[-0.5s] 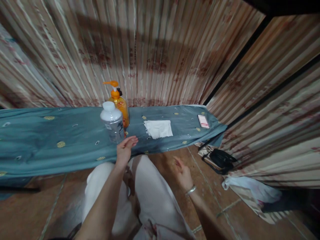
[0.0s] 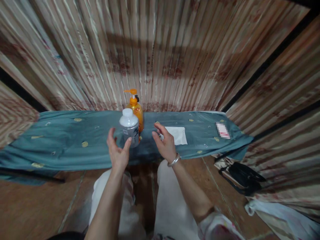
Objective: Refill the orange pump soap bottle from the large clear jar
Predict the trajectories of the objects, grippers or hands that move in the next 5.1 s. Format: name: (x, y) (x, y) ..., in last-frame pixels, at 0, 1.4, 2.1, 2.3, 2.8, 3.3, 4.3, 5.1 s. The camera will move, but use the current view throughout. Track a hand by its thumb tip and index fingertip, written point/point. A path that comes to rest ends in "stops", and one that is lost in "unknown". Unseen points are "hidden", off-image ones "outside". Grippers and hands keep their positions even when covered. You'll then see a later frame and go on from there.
white jar cap: (127, 113) (134, 114) stops
left hand: (132, 138)/(114, 127) (143, 130)/(128, 120) stops
right hand: (153, 132)/(153, 124) (128, 116)/(131, 114) (128, 117)/(130, 114) (128, 117)/(130, 115) (128, 118)/(131, 113) (127, 117)/(133, 109) (130, 116)/(134, 112) (129, 118)/(136, 112)

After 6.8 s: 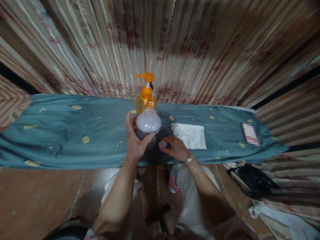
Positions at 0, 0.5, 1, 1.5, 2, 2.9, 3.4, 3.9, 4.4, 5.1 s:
white jar cap: (163, 144) (143, 144) (120, 145) stops
orange soap bottle: (146, 102) (146, 102) (146, 102) (146, 102) (144, 104) (153, 106) (169, 111) (182, 120) (190, 119) (184, 122)
orange pump head with tube: (148, 81) (148, 81) (148, 81) (148, 81) (148, 85) (164, 83) (182, 86) (200, 93) (208, 97) (204, 97)
left hand: (156, 135)/(130, 112) (155, 143)/(129, 116) (136, 136)/(121, 116) (137, 104)/(129, 95) (144, 111)/(136, 101) (145, 111)/(143, 107) (145, 128)/(146, 116) (188, 136)/(166, 115) unknown

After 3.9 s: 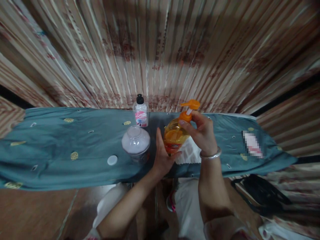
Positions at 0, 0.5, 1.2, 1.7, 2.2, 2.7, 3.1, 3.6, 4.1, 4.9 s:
orange soap bottle: (175, 135) (182, 136) (177, 136) (178, 136) (180, 138) (176, 135) (182, 141) (180, 138) stops
orange pump head with tube: (190, 109) (200, 114) (195, 113) (197, 113) (197, 114) (191, 110) (196, 111) (196, 110) (194, 110) (197, 111)
right hand: (179, 121)/(181, 117) (180, 124)/(181, 122) (178, 125)/(181, 119) (178, 125)/(178, 121) (180, 128)/(179, 123) (179, 123)/(179, 118) (186, 127)/(182, 121) (184, 127)/(188, 118) (187, 127)/(185, 118) (184, 128)/(187, 116)

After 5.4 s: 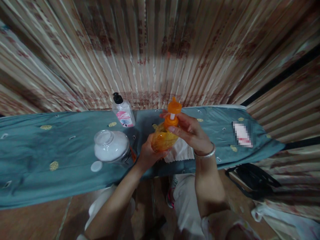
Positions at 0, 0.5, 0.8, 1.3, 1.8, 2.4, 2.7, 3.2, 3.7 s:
right hand: (168, 130)/(161, 118) (165, 128)/(167, 118) (163, 130)/(167, 113) (163, 131)/(165, 113) (163, 129)/(166, 112) (161, 129)/(168, 110) (164, 129)/(164, 116) stops

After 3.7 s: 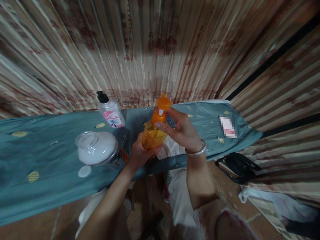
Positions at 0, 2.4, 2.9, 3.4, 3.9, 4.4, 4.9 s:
orange soap bottle: (154, 135) (157, 136) (157, 136) (157, 136) (158, 136) (160, 138) (160, 142)
orange pump head with tube: (162, 107) (182, 114) (183, 116) (184, 118) stops
right hand: (152, 125)/(152, 112) (184, 108)/(182, 109) unknown

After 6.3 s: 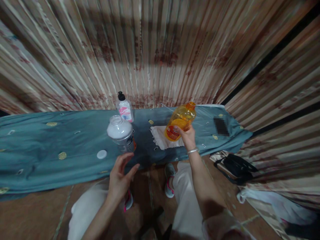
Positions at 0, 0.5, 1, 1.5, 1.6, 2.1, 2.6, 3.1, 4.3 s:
orange soap bottle: (180, 121) (176, 119) (178, 120) (184, 119) (184, 120) (190, 119) (184, 119) (181, 119) (173, 119)
left hand: (138, 164)/(133, 156) (156, 138)/(156, 136) unknown
right hand: (174, 126)/(180, 121) (170, 124)/(175, 120) (173, 124)/(178, 121) (178, 122)/(183, 121) (178, 122)/(183, 120) (184, 121)/(188, 119) (179, 122)/(184, 120) (175, 122)/(180, 120) (168, 124)/(173, 120)

